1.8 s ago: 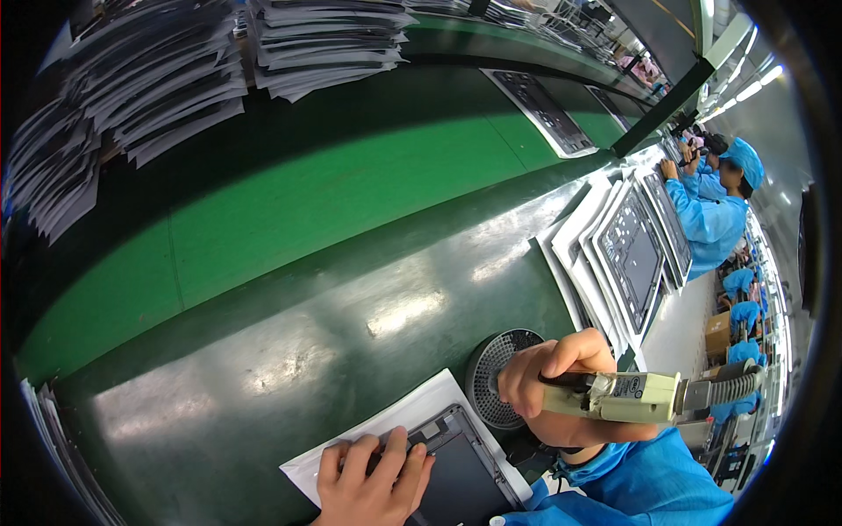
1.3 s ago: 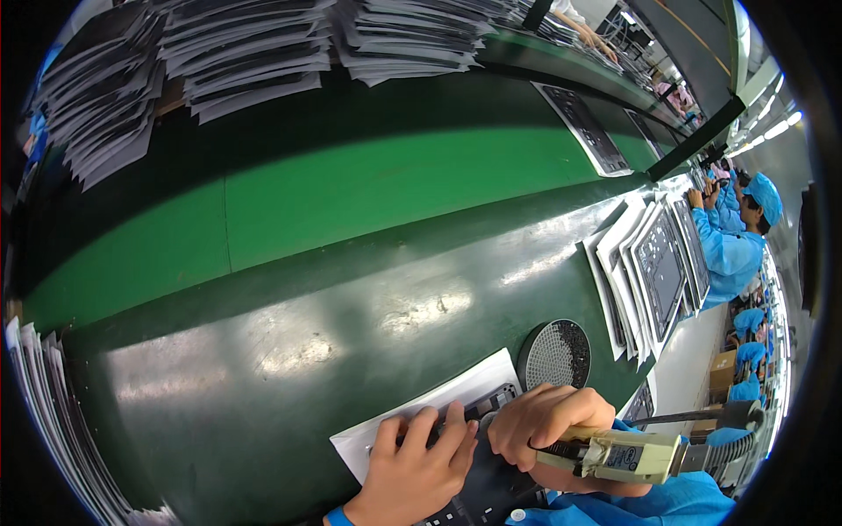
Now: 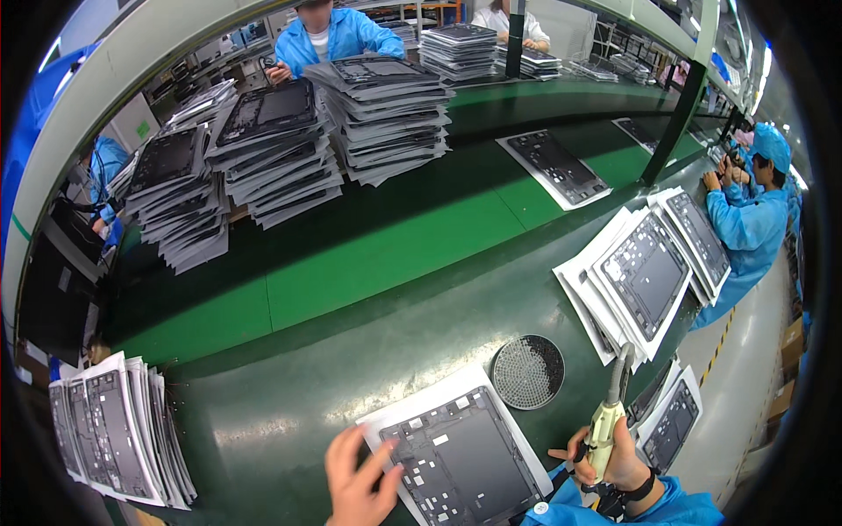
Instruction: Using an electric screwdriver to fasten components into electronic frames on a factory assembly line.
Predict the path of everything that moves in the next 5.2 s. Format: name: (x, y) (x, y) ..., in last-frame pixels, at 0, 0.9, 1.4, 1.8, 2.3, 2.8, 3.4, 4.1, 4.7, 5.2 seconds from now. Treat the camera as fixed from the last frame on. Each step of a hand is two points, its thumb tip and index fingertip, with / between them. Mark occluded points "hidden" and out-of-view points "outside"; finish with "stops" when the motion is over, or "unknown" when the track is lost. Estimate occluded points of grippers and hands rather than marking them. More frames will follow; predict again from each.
cream electric screwdriver: (603, 438) (581, 399) (564, 385) (517, 403) (358, 409) (386, 419) (429, 393) (440, 389) (646, 295) (604, 175)
dark tablet frame on white sheet: (460, 460) (276, 430) (270, 434) (256, 429) (257, 423) (262, 425) (264, 421) (260, 425) (245, 432) (245, 428)
left hand: (395, 460)/(386, 440) (239, 436)/(248, 432) (311, 507)/(306, 498) (303, 496)/(295, 491) (311, 475)/(301, 470) (320, 471)/(312, 461) (345, 458)/(332, 451) (305, 505)/(303, 489) (300, 510)/(305, 503) (419, 293)/(408, 273)
right hand: (632, 408)/(571, 455) (611, 366)/(559, 410) (600, 353)/(537, 399) (539, 370)/(491, 426) (320, 418)/(318, 402) (340, 433)/(342, 416) (385, 406)/(390, 384) (395, 403)/(398, 382) (612, 290)/(615, 269) (588, 175)/(581, 175)

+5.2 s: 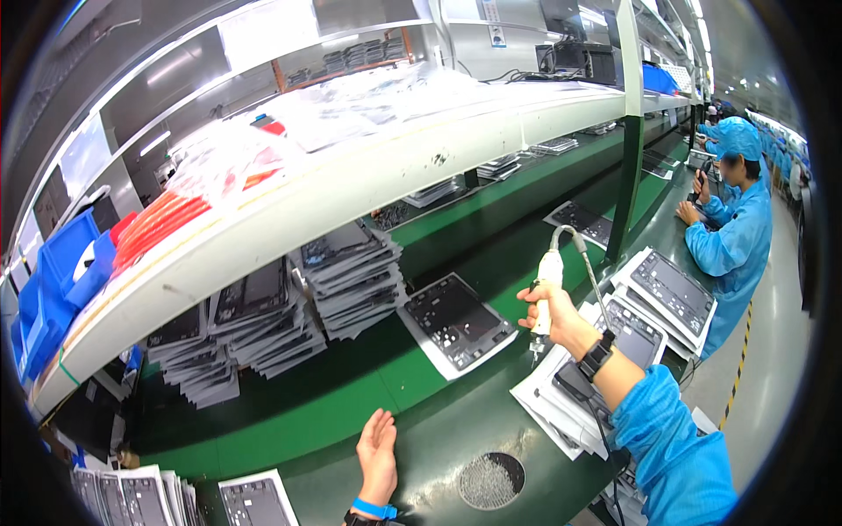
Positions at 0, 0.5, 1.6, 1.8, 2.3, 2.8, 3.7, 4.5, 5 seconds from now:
cream electric screwdriver: (546, 289) (513, 299) (605, 462) (582, 465) (602, 458) (524, 491) (499, 499) (454, 511) (488, 503)
dark tablet frame on white sheet: (457, 323) (452, 319) outside outside stops
left hand: (392, 428)/(383, 412) (446, 361)/(446, 362) outside outside (419, 521)/(420, 505) outside/(436, 512) outside/(437, 512) outside/(436, 511) outside/(434, 514)
right hand: (529, 296)/(525, 296) (499, 305)/(497, 307) (568, 470)/(571, 459) (570, 473)/(560, 457) (631, 463)/(576, 456) (549, 504)/(490, 486) (513, 516)/(475, 493) (434, 516)/(433, 503) (507, 523)/(458, 496)

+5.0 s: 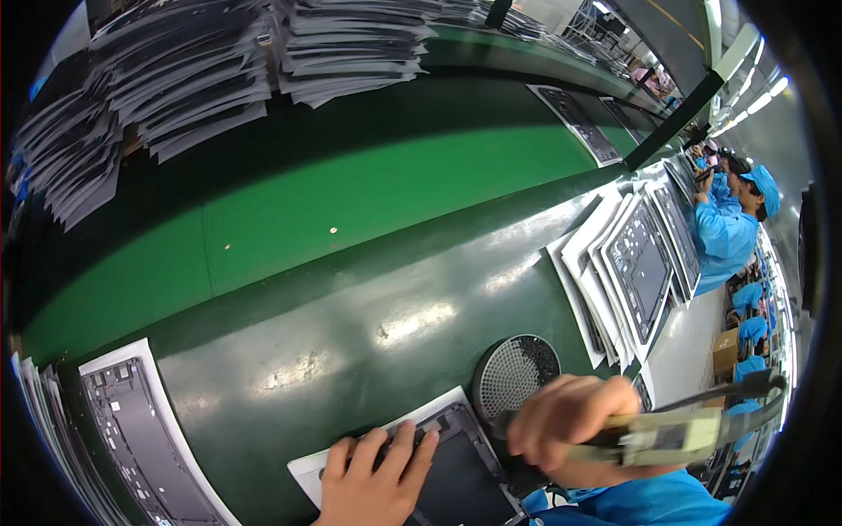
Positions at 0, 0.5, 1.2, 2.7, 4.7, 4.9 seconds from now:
cream electric screwdriver: (651, 438) (640, 395) (670, 434) (622, 435) (661, 272) (589, 258)
left hand: (420, 468)/(428, 439) (407, 475)/(414, 450) (411, 473)/(413, 447) (404, 484)/(401, 459) (207, 499)/(195, 476) (388, 449)/(380, 423)
right hand: (679, 465)/(575, 430) (672, 430)/(574, 375) (701, 448)/(613, 427) (672, 410)/(577, 458) (700, 289)/(626, 245) (607, 254)/(560, 242)

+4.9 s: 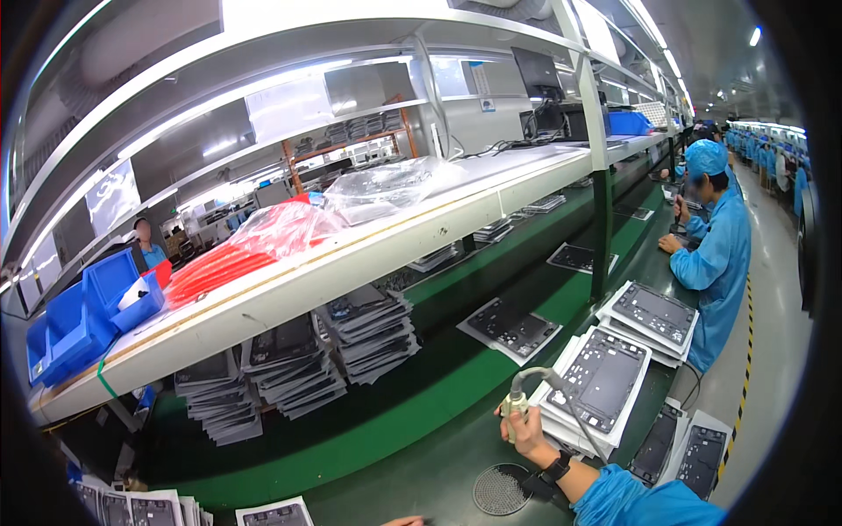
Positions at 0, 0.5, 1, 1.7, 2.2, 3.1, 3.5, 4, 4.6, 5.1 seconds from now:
cream electric screwdriver: (514, 413) (526, 405) (525, 411) (524, 409) (525, 407) (525, 408) (523, 407) (503, 408) (529, 403) (539, 395)
dark tablet frame on white sheet: (509, 330) (509, 330) (509, 330) (509, 330) (509, 330) (509, 330) (509, 330) (509, 330) (477, 386) outside
left hand: (422, 523)/(421, 516) (451, 506)/(449, 505) (459, 502)/(455, 502) (459, 503)/(455, 502) (458, 504)/(455, 503) (454, 504)/(453, 500) (451, 420)/(454, 423) (455, 392)/(440, 396) (424, 436)/(425, 434) outside
right hand: (514, 409)/(501, 411) (522, 400)/(508, 407) (549, 396)/(504, 409) (547, 399)/(501, 410) (547, 397)/(504, 409) (547, 396)/(505, 408) (542, 395)/(502, 407) (520, 404)/(489, 410) (546, 394)/(507, 402) (565, 376)/(520, 395)

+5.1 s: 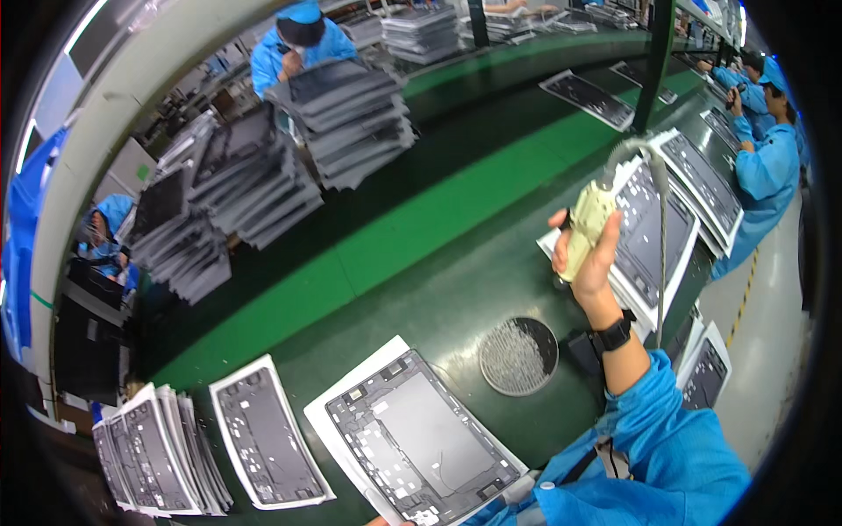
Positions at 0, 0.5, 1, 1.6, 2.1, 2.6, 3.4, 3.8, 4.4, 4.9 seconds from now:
cream electric screwdriver: (584, 227) (590, 231) (590, 237) (583, 359) (557, 356) (555, 362) (494, 389) (491, 391) (550, 348) (542, 353)
dark tablet frame on white sheet: (421, 441) (456, 455) (453, 434) (468, 437) stops
left hand: (412, 525)/(411, 512) outside (449, 418)/(447, 394) (460, 424)/(460, 396) (460, 423)/(459, 394) (467, 428)/(465, 405) (459, 419)/(461, 394) (460, 418)/(461, 393) (458, 422)/(455, 400) (457, 420)/(453, 403)
right hand: (625, 210)/(557, 221) (630, 217)/(555, 228) (631, 228)/(561, 229) (625, 385)/(537, 343) (588, 391)/(513, 335) (591, 404)/(512, 341) (518, 413)/(462, 371) (475, 412)/(459, 375) (588, 383)/(516, 326) (577, 388)/(511, 332)

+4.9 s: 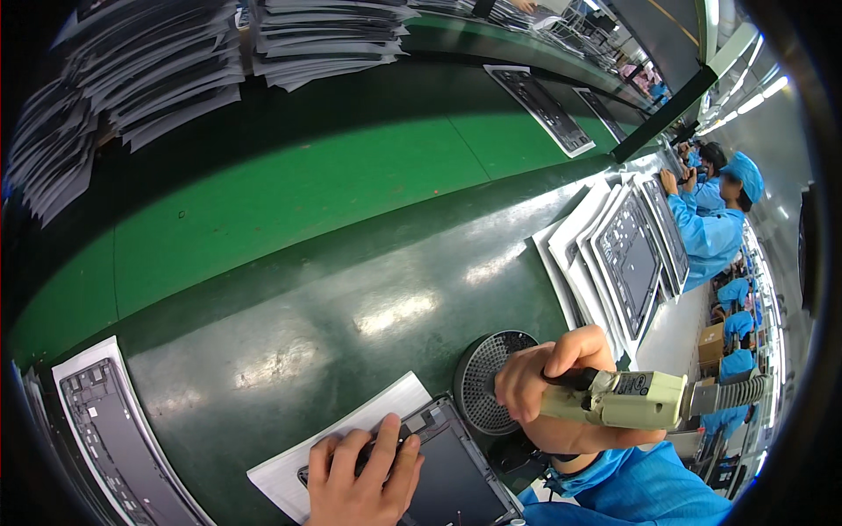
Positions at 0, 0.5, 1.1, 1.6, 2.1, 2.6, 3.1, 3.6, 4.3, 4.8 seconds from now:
cream electric screwdriver: (621, 398) (560, 497) (553, 493) (623, 492) (622, 503) (561, 479) (527, 505) (633, 430) (557, 433) (547, 429)
dark tablet frame on white sheet: (414, 471) (414, 471) (414, 471) (414, 471) (414, 471) (414, 471) (414, 471) (414, 471) (292, 500) (135, 461)
left hand: (414, 462)/(413, 441) (413, 465)/(411, 445) (416, 464)/(410, 444) (419, 483)/(414, 469) (422, 489)/(417, 476) (411, 465)/(408, 448) (405, 465)/(405, 448) (347, 521)/(311, 497) outside/(240, 520) (100, 458)/(102, 450)
right hand: (668, 438)/(563, 365) (514, 514)/(471, 458) (564, 522)/(479, 451) (683, 491)/(549, 488) (671, 506)/(538, 500) (620, 510)/(472, 439) (437, 500)/(432, 461) (687, 425)/(565, 449) (600, 390)/(519, 454) (600, 382)/(508, 457)

